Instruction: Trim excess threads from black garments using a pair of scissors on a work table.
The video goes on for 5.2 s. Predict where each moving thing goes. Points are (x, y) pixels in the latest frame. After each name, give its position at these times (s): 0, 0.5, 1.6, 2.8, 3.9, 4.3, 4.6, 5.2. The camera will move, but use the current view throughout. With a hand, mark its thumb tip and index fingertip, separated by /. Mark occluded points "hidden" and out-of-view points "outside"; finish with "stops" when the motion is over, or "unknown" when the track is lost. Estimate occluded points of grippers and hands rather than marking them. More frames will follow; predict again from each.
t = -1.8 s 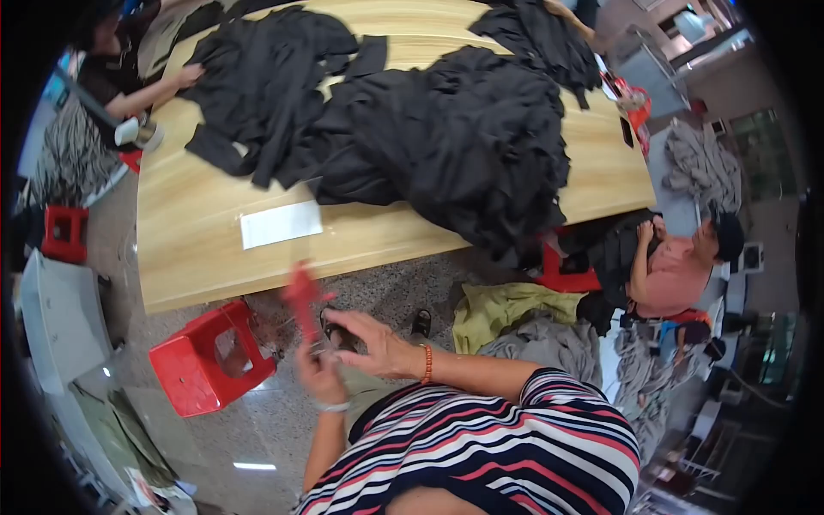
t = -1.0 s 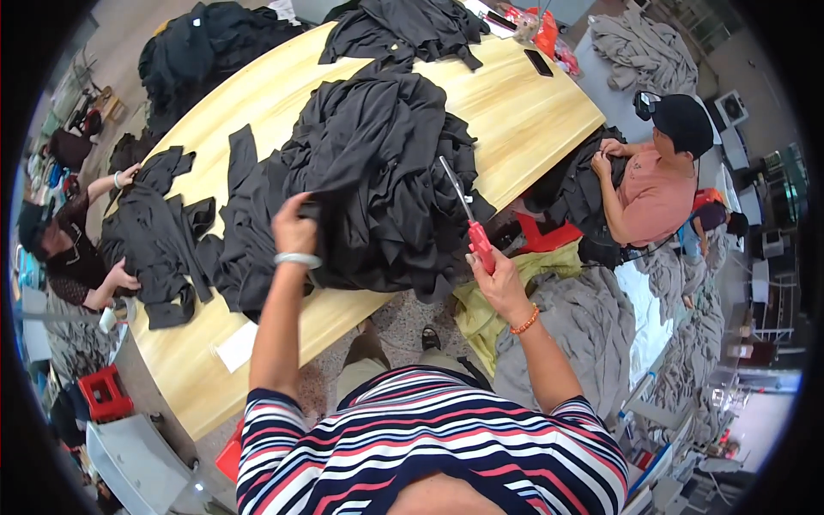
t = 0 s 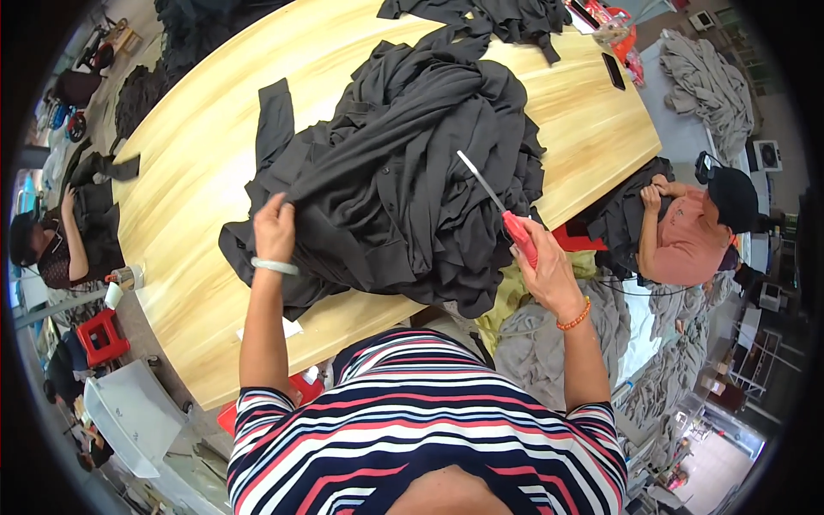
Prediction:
red air blow gun with metal nozzle: (510, 223) (482, 222) (474, 206) (514, 242) (474, 249) (511, 235) (496, 261) (513, 243)
black button-up shirt: (386, 161) (404, 158) (408, 143) (401, 148) (410, 145) (413, 143) (415, 142) (405, 137)
left hand: (288, 204)/(289, 194) (408, 194)/(377, 172) (363, 136)/(368, 140) (316, 147)/(320, 141) (412, 195)/(427, 173) (430, 181)/(433, 173) (434, 184)/(430, 189) (380, 210)/(370, 210)
right hand: (518, 250)/(523, 222) (497, 246)/(501, 231) (494, 234)/(498, 218) (526, 267)/(530, 251) (497, 279)/(507, 264) (525, 266)/(527, 249) (517, 288)/(528, 276) (530, 272)/(531, 254)

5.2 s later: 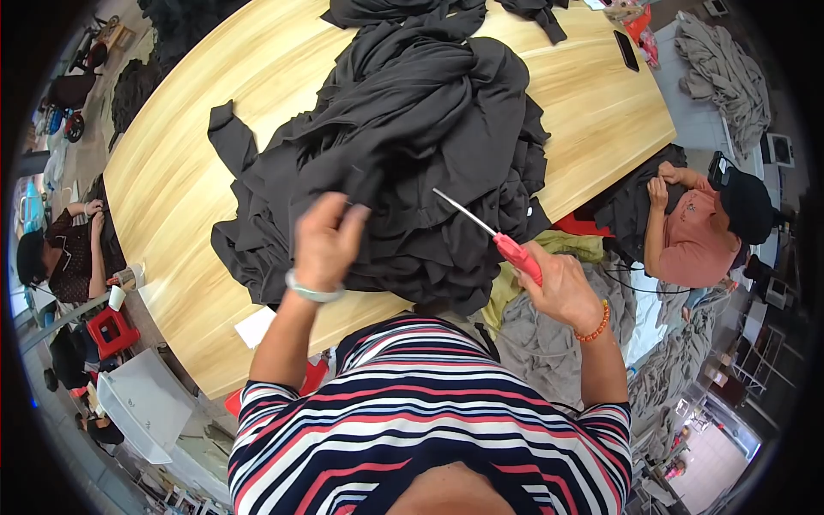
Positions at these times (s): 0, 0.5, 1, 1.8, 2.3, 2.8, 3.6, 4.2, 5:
red air blow gun with metal nozzle: (505, 243) (504, 228) (507, 214) (481, 183) (426, 161) (455, 162) (543, 229) (498, 279) (525, 286)
black button-up shirt: (386, 129) (383, 110) (382, 105) (268, 97) (111, 312) (160, 299) (161, 220) stops
left hand: (359, 212)/(350, 212) (312, 167)/(302, 160) (295, 140)/(288, 124) (157, 161)/(160, 83) (67, 251)/(57, 205) (76, 294)/(76, 271) (434, 221)/(441, 185) (439, 199)/(456, 172) (448, 214)/(454, 205)
right hand: (522, 276)/(524, 256) (521, 256)/(522, 237) (526, 238)/(524, 222) (489, 208)/(482, 191) (445, 184)/(448, 175) (465, 182)/(469, 176) (540, 255)/(547, 241) (518, 304)/(525, 291) (540, 312)/(548, 303)

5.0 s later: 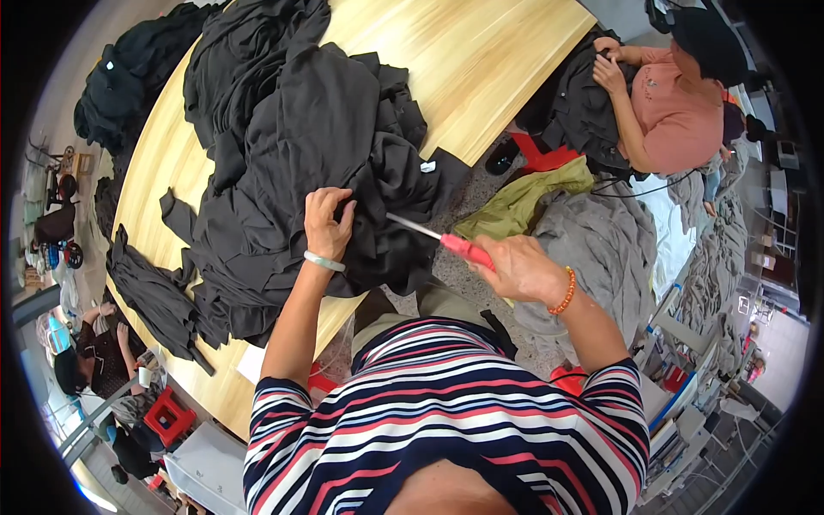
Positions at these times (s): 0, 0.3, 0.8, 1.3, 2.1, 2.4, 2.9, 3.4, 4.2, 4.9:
red air blow gun with metal nozzle: (451, 242) (440, 246) (369, 192) (503, 47) (377, 216) (350, 250) (325, 219) (398, 131) (483, 51) (451, 126)
black button-up shirt: (328, 135) (321, 132) (387, 109) (444, 7) (444, 7) (444, 7) (444, 7) (444, 7) (444, 7) hidden
black button-up shirt: hidden hidden (278, 159) (278, 159) (285, 157) (291, 153) (294, 137) (275, 160) (408, 18) (408, 18)
black button-up shirt: hidden hidden hidden hidden hidden hidden (166, 147) (166, 147) (250, 105) (286, 107)
left hand: (350, 203)/(347, 192) (334, 209)/(328, 193) (509, 217)/(512, 201) (326, 222)/(309, 218) (292, 207)/(279, 199) (291, 209)/(295, 207) (270, 166)/(277, 175) (294, 204)/(290, 231) (210, 160)/(200, 171) (310, 189)/(283, 154)
right hand: (480, 264)/(487, 250) (469, 268)/(469, 250) (455, 182)/(427, 182) (508, 67)/(507, 63) (406, 236)/(387, 198) (378, 270)/(364, 236) (344, 243)/(336, 211) (352, 252)/(346, 234) (480, 68)/(482, 53) (463, 151)/(453, 116)

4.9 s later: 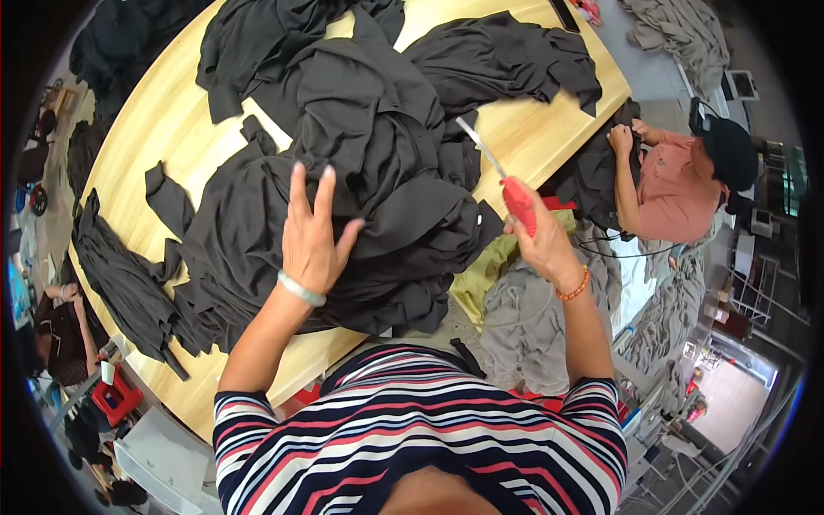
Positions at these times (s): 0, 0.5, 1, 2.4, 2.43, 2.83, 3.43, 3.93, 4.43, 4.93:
red air blow gun with metal nozzle: (512, 189) (471, 232) (439, 240) (479, 219) (472, 215) (444, 276) (479, 205) (502, 154) (404, 202) (429, 221)
black button-up shirt: (367, 129) (368, 151) (368, 141) (361, 141) (361, 140) (353, 149) (511, 39) (474, 55) stops
black button-up shirt: (264, 232) (264, 232) (264, 232) (264, 232) (264, 232) (264, 232) (264, 232) (264, 232) (282, 257) (251, 299)
left hand: (355, 220)/(336, 175) (362, 272)/(360, 253) (363, 196)/(365, 164) (399, 211)/(400, 203) (399, 210)/(399, 203) (302, 235)/(291, 213) (496, 178)/(497, 155) (224, 215)/(204, 204) (221, 209)/(199, 200) (238, 351)/(234, 332)
right hand: (518, 217)/(516, 180) (488, 262)/(485, 219) (465, 274)/(467, 253) (507, 252)/(507, 233) (501, 247)/(501, 227) (475, 289)/(457, 266) (580, 27)/(579, 22) (507, 179)/(501, 156) (416, 230)/(411, 191) (432, 248)/(426, 220)

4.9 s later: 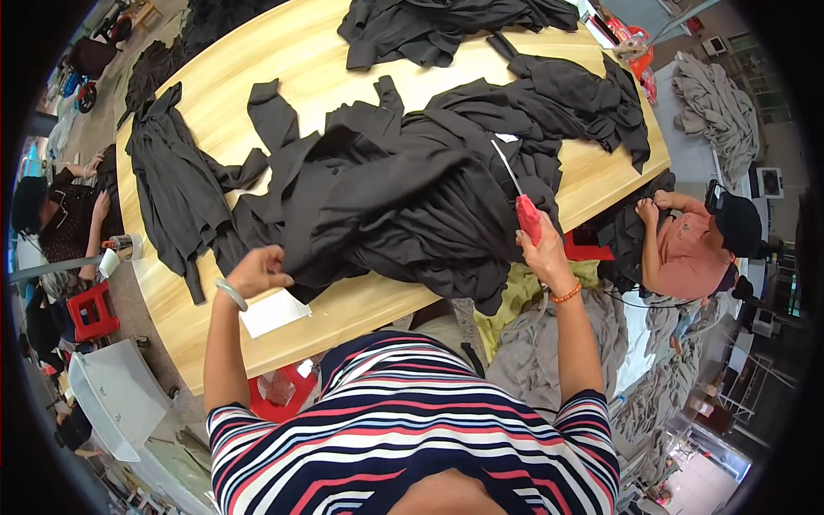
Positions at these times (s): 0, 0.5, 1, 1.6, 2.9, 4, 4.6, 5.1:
red air blow gun with metal nozzle: (525, 206) (504, 152) (452, 278) (413, 266) (442, 270) (393, 220) (466, 226) (451, 227)
black button-up shirt: (380, 200) (379, 192) (396, 221) (405, 221) (398, 221) (403, 221) (392, 210) (366, 228)
left hand: (292, 277)/(293, 258) (272, 159)/(277, 148) (307, 252)/(294, 229) (337, 239)/(328, 213) (351, 219)/(349, 215) (374, 216)/(373, 187) (369, 190)/(359, 194) (357, 242)/(346, 241)
right hand: (521, 229)/(522, 205) (500, 185)/(503, 163) (478, 288)/(460, 269) (439, 285)/(432, 264) (467, 284)/(452, 262) (425, 241)/(416, 218) (482, 246)/(474, 222) (462, 247)/(455, 225)

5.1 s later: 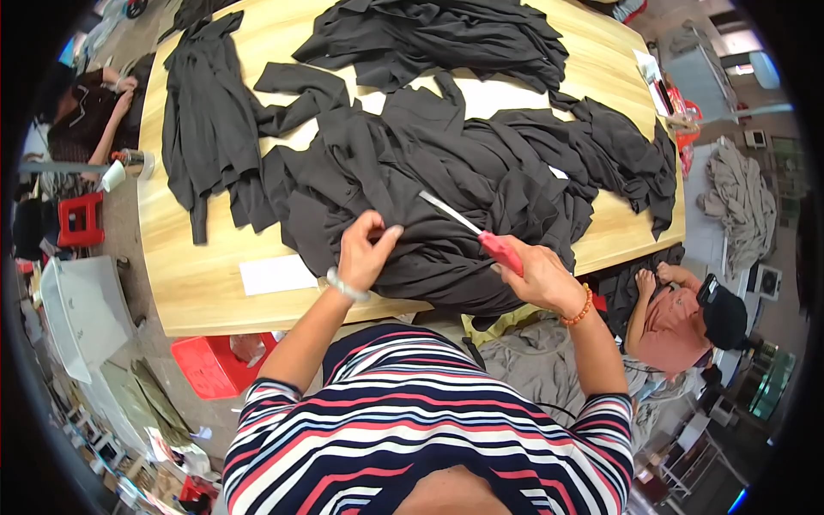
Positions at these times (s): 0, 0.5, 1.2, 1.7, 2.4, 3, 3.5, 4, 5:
red air blow gun with metal nozzle: (491, 242) (361, 155) (396, 338) (478, 243) (435, 215) (465, 156) (525, 123) (504, 98) (550, 262)
black button-up shirt: (406, 219) (400, 223) (439, 249) (294, 328) (91, 297) (197, 121) (188, 93) (188, 93) hidden
bundle of black shirts: (431, 41) (431, 41) (431, 41) (431, 41) (431, 41) (431, 41) (448, 40) (449, 54) (491, 142)
left hand: (389, 228)/(377, 224) (321, 258)/(313, 255) (408, 295)/(410, 287) (251, 415)/(213, 409) unknown
right hand: (496, 264)/(494, 241) (388, 182)/(387, 169) (420, 351)/(399, 337) (478, 280)/(466, 246) (442, 242)/(430, 216) (460, 177)/(460, 162) (512, 135)/(514, 152) (491, 104)/(493, 122) (524, 259)/(518, 281)

